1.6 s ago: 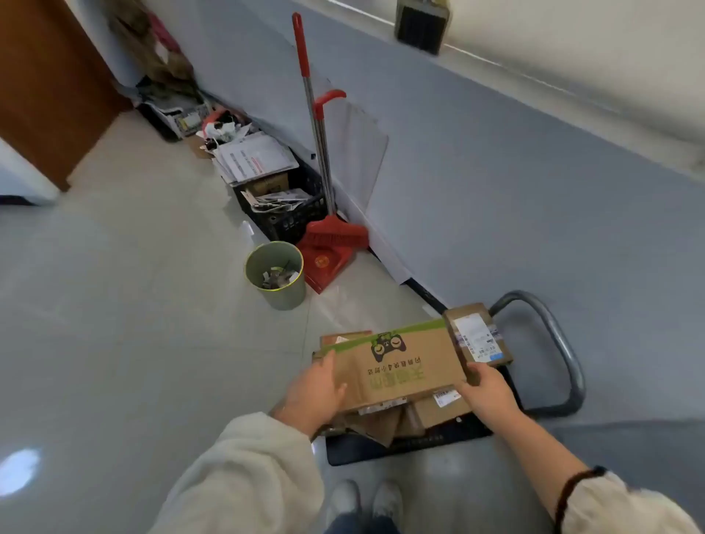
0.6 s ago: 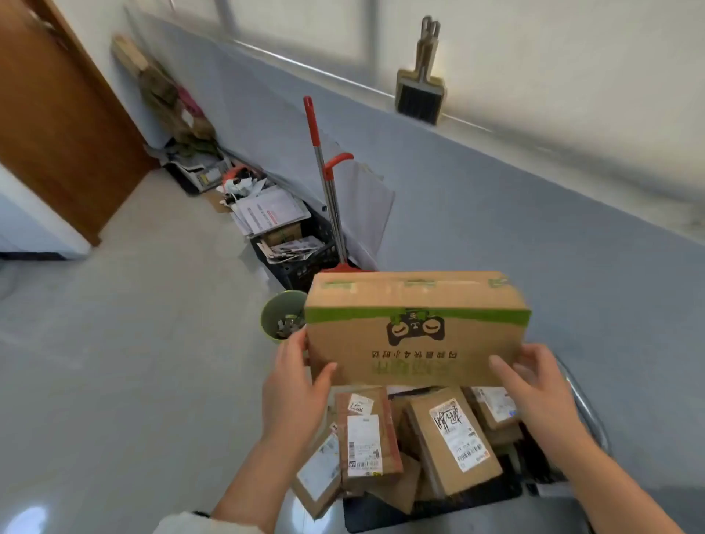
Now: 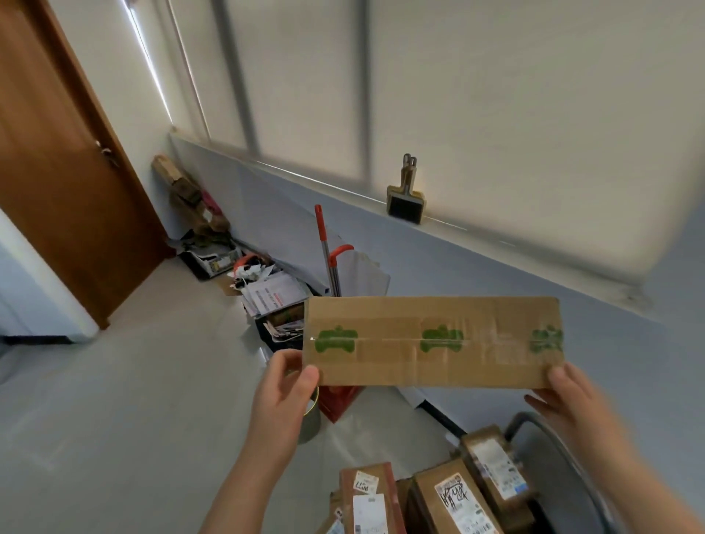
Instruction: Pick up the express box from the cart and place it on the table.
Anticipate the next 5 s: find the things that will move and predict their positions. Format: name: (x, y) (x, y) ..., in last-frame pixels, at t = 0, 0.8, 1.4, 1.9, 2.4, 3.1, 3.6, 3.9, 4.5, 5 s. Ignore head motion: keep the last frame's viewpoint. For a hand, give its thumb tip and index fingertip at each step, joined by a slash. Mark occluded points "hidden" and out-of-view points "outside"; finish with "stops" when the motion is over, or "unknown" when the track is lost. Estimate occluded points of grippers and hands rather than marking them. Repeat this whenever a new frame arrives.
long cardboard box with green cat print: (433, 341) (464, 363) (505, 387) outside outside outside outside outside hidden hidden
left hand: (317, 368)/(317, 354) (335, 404)/(324, 352) (367, 378)/(371, 365) outside/(697, 522) outside outside outside outside (390, 433)/(372, 409) (452, 470)/(440, 446)
right hand: (547, 375)/(529, 368) (568, 427)/(565, 361) (602, 462)/(611, 394) outside unknown

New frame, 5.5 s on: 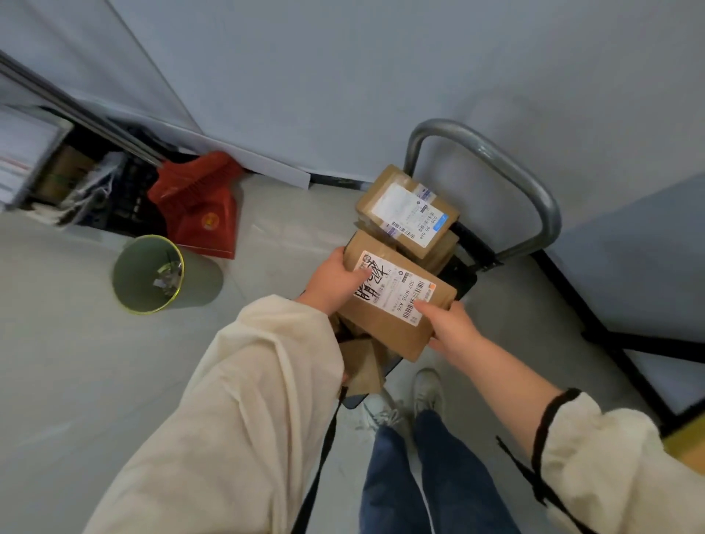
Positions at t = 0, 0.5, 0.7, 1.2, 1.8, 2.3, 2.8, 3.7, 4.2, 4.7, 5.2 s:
cardboard box with handwritten label: (393, 294) (371, 29) hidden hidden hidden hidden hidden hidden hidden hidden hidden
left hand: (370, 268)/(349, 248) (254, 37)/outside unknown
right hand: (414, 302)/(433, 299) (473, 22)/outside unknown

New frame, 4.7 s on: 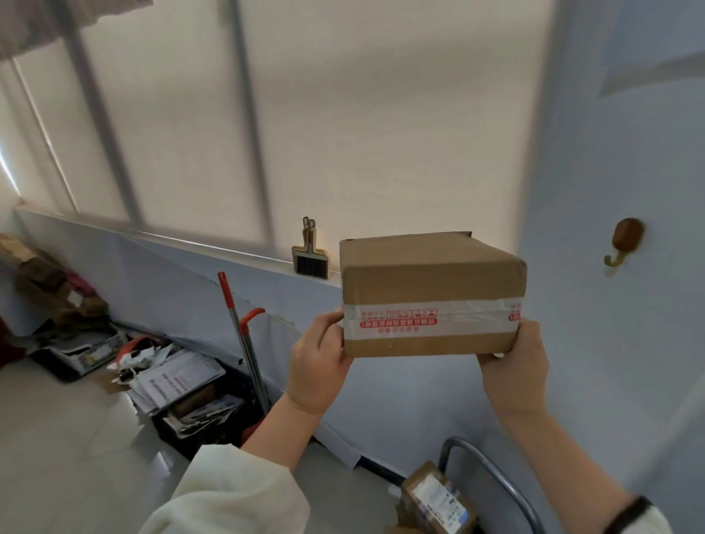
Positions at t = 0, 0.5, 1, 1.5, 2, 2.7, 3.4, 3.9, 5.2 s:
cardboard box with handwritten label: (432, 294) (432, 300) (551, 429) outside hidden hidden hidden hidden hidden
left hand: (363, 343)/(345, 332) (366, 346)/(349, 331) (479, 388)/(465, 377) outside unknown
right hand: (476, 346)/(497, 331) (478, 351)/(498, 336) (613, 448)/(626, 421) outside unknown

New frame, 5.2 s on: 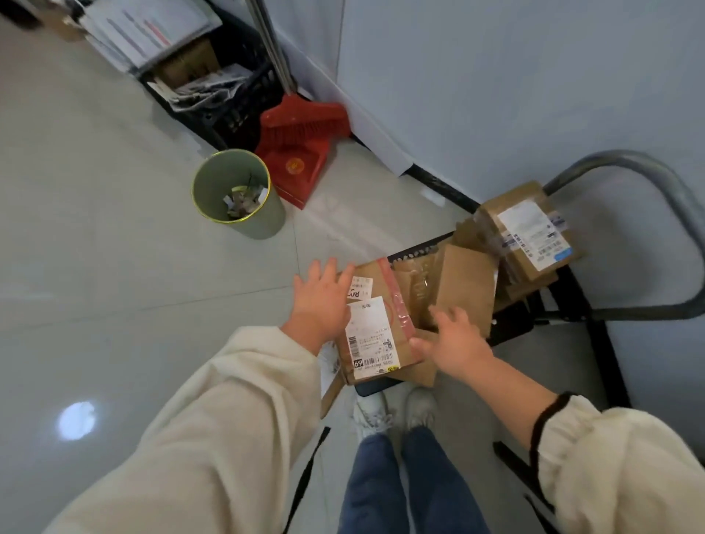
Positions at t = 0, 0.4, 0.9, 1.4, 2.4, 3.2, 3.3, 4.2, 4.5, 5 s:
cardboard box with red tape and two labels: (372, 319) (372, 322) (405, 273) hidden hidden hidden hidden hidden hidden hidden
left hand: (346, 302)/(349, 257) (359, 304)/(357, 263) (360, 261)/(335, 183) unknown
right hand: (409, 337)/(431, 304) (397, 344)/(399, 327) (452, 309)/(460, 251) unknown

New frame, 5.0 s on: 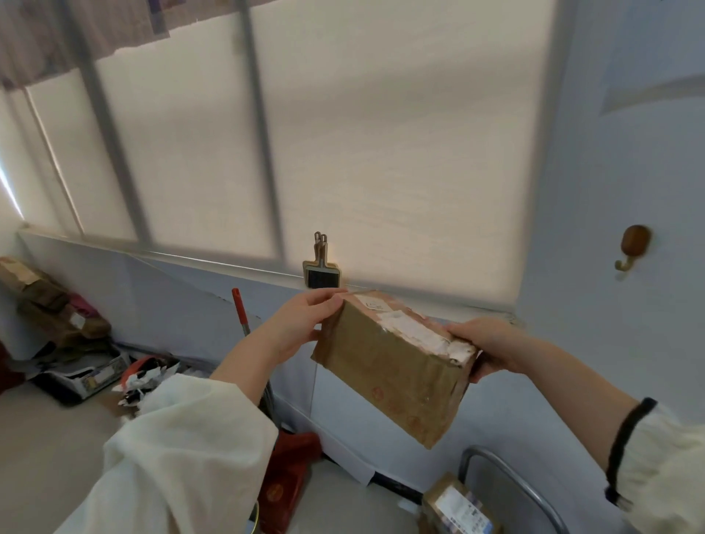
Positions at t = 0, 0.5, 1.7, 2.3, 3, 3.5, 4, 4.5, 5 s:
cardboard box with red tape and two labels: (394, 366) (485, 339) hidden hidden hidden hidden hidden hidden hidden
left hand: (344, 297)/(352, 292) (415, 343)/(423, 323) unknown
right hand: (443, 329)/(446, 348) (550, 356)/(542, 334) unknown

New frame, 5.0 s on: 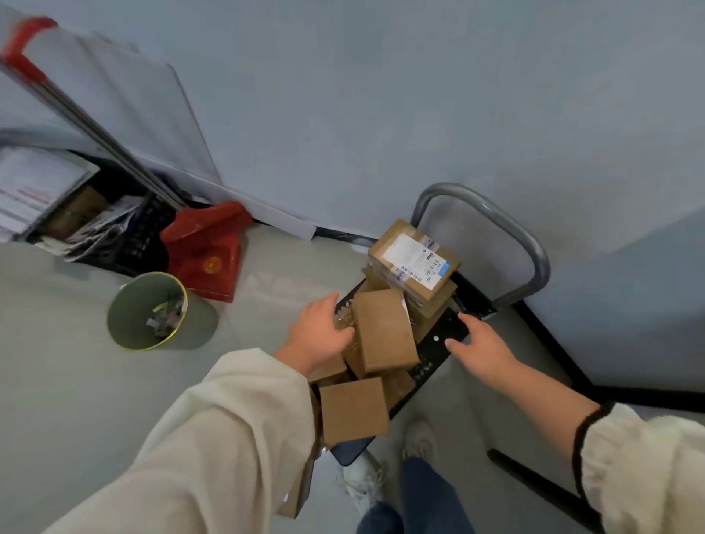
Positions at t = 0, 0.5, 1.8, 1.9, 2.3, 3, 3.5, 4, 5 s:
left hand: (352, 326)/(335, 289) (396, 256)/(373, 237) unknown
right hand: (446, 339)/(455, 314) (430, 296)/(428, 289) unknown

